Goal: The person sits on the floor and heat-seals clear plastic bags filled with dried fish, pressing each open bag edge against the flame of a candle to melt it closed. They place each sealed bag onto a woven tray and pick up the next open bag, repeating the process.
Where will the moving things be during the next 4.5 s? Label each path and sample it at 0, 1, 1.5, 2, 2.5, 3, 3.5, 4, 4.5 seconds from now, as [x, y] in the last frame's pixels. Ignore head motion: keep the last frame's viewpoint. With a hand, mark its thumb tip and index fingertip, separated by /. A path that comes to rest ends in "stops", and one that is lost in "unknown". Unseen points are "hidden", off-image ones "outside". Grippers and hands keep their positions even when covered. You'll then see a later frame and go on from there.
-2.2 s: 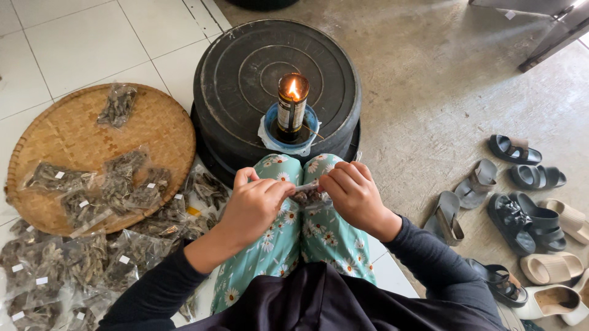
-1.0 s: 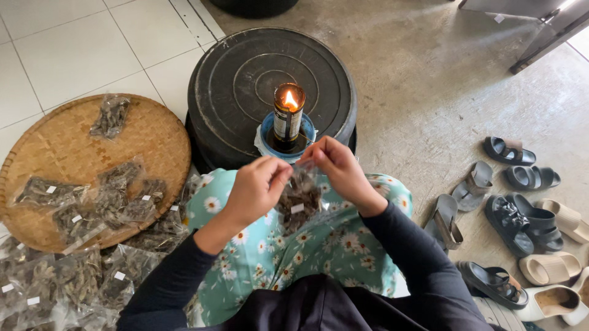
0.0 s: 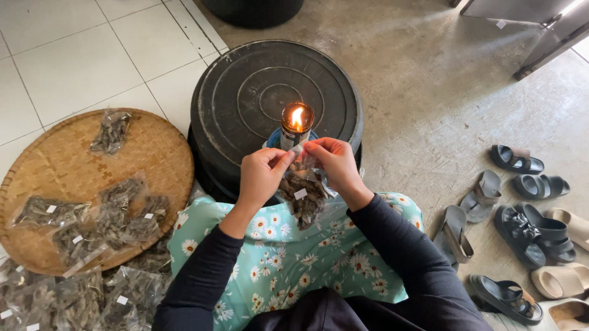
clear plastic bag of dried fish: [303, 188] [297, 185] [301, 183] [303, 181] [305, 178] [304, 179] [303, 181] [309, 176] [311, 174]
left hand: [292, 155]/[288, 157] [283, 144]/[282, 151] [284, 146]/[283, 148] [286, 143]/[285, 147] [289, 141]/[288, 145] [286, 143]/[286, 148] [283, 145]/[283, 151] [289, 140]/[289, 146] [293, 138]/[291, 146]
right hand: [310, 143]/[305, 147] [304, 137]/[301, 142] [308, 135]/[304, 140] [310, 132]/[307, 138] [313, 130]/[310, 136] [310, 131]/[307, 136] [307, 134]/[304, 138] [314, 129]/[310, 134] [316, 127]/[313, 132]

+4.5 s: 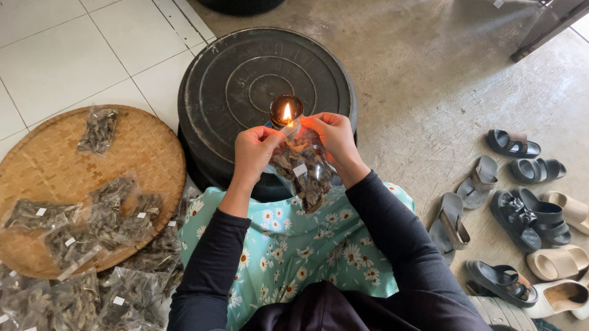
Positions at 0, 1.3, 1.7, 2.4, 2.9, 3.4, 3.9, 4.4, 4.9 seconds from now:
clear plastic bag of dried fish: [305, 167] [308, 163] [309, 162] [311, 160] [311, 160] stops
left hand: [285, 131]/[283, 140] [279, 133]/[281, 138] [279, 132]/[281, 136] [279, 134]/[277, 140] [276, 140]/[277, 140] stops
right hand: [308, 118]/[305, 123] [312, 113]/[308, 118] [313, 112]/[310, 117] [315, 112]/[314, 118] stops

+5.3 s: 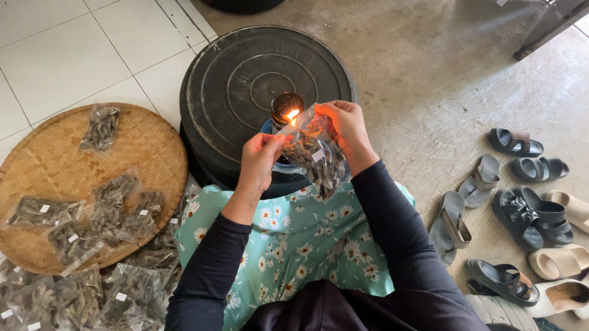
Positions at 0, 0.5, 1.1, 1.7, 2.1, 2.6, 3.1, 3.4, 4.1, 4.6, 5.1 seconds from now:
clear plastic bag of dried fish: [318, 154] [319, 152] [322, 147] [326, 145] [329, 144] [333, 142] [335, 139] [334, 137] [329, 136] [325, 138] [320, 142]
left hand: [281, 136]/[279, 140] [282, 135]/[280, 138] [285, 132]/[286, 133] [290, 125]/[295, 127] [291, 128]/[295, 127] [297, 124]/[302, 123] [295, 126]/[301, 125] [293, 127]/[299, 125] [285, 133]/[291, 130] [280, 138]/[287, 135] [278, 145]/[279, 145]
right hand: [320, 104]/[319, 111] [323, 103]/[322, 108] [328, 101]/[328, 105] [333, 97]/[334, 102] [339, 97]/[339, 102] [346, 94]/[346, 98] [345, 92]/[345, 98] [342, 89]/[343, 94] [333, 89]/[333, 95] [325, 92]/[326, 98] [319, 97]/[320, 102]

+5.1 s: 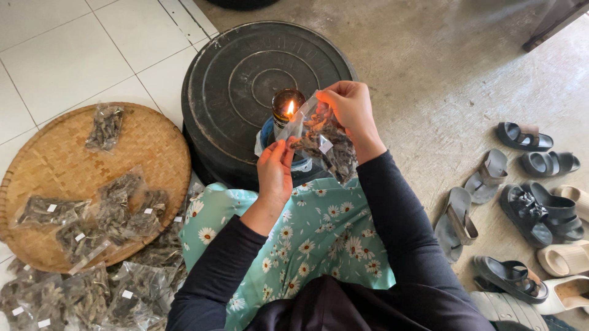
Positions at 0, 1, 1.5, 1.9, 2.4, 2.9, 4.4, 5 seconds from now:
clear plastic bag of dried fish: [323, 139] [308, 151] [308, 155] [296, 167] [306, 164] [318, 158] [343, 154] [328, 153]
left hand: [280, 143]/[282, 142] [266, 140]/[268, 141] [268, 132]/[267, 135] [253, 131]/[253, 134] [261, 130]/[262, 132] [269, 128]/[271, 131] [297, 121]/[302, 125] [279, 125]/[281, 131]
right hand: [321, 93]/[322, 99] [318, 103]/[317, 110] [324, 108]/[323, 114] [316, 114]/[314, 121] [325, 111]/[321, 115] [331, 106]/[327, 111] [359, 102]/[355, 105] [339, 99]/[337, 104]

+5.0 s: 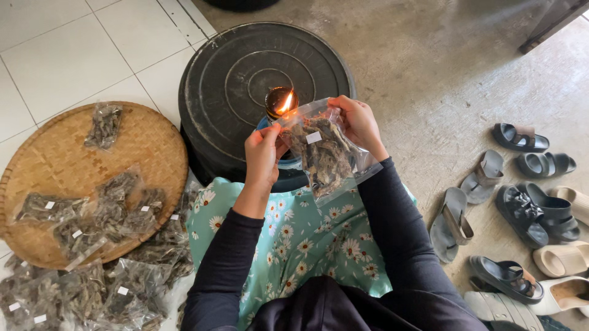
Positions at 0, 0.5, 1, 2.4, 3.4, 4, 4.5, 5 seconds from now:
clear plastic bag of dried fish: [323, 152] [312, 156] [264, 164] [295, 173] [307, 184] [304, 203] [305, 184] [304, 168]
left hand: [274, 124]/[277, 129] [262, 131]/[264, 135] [226, 144]/[227, 146] [275, 169]/[270, 171] [296, 178]/[287, 152] [295, 179]/[289, 176] [296, 150]/[293, 148] [288, 130]/[290, 133]
right hand: [335, 98]/[332, 103] [322, 103]/[318, 107] [299, 136]/[294, 139] [288, 178]/[289, 155] [319, 160]/[319, 167] [318, 160]/[319, 169] [305, 147]/[301, 148] [311, 124]/[306, 130]

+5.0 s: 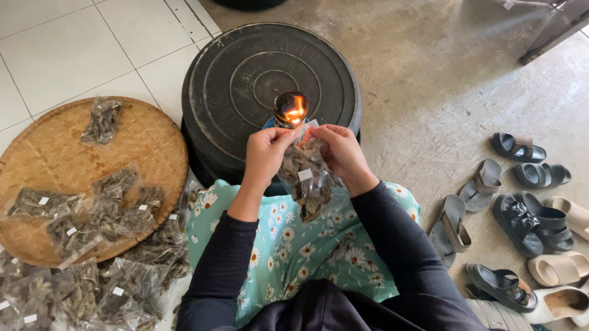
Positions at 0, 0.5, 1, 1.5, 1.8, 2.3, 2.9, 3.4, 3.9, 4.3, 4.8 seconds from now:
clear plastic bag of dried fish: [307, 172] [308, 164] [307, 162] [307, 163] [313, 174] [309, 188] [310, 195] [305, 196] [76, 194] hidden hidden
left hand: [293, 133]/[295, 136] [290, 127]/[291, 129] [289, 125]/[290, 128] [287, 126]/[289, 129] [296, 148]/[296, 148] [325, 211]/[248, 142] [323, 213]/[256, 162] [296, 200]/[270, 167] [29, 214]/[22, 214] [58, 210]/[22, 229] [123, 94]/[117, 69]
right hand: [316, 128]/[311, 134] [316, 119]/[314, 128] [315, 119]/[313, 128] [314, 119]/[311, 128] [327, 139]/[322, 145] [345, 179]/[341, 179] [335, 191]/[335, 188] [320, 186]/[317, 185] [245, 185]/[243, 172] [262, 198]/[262, 193] [272, 207]/[271, 209]

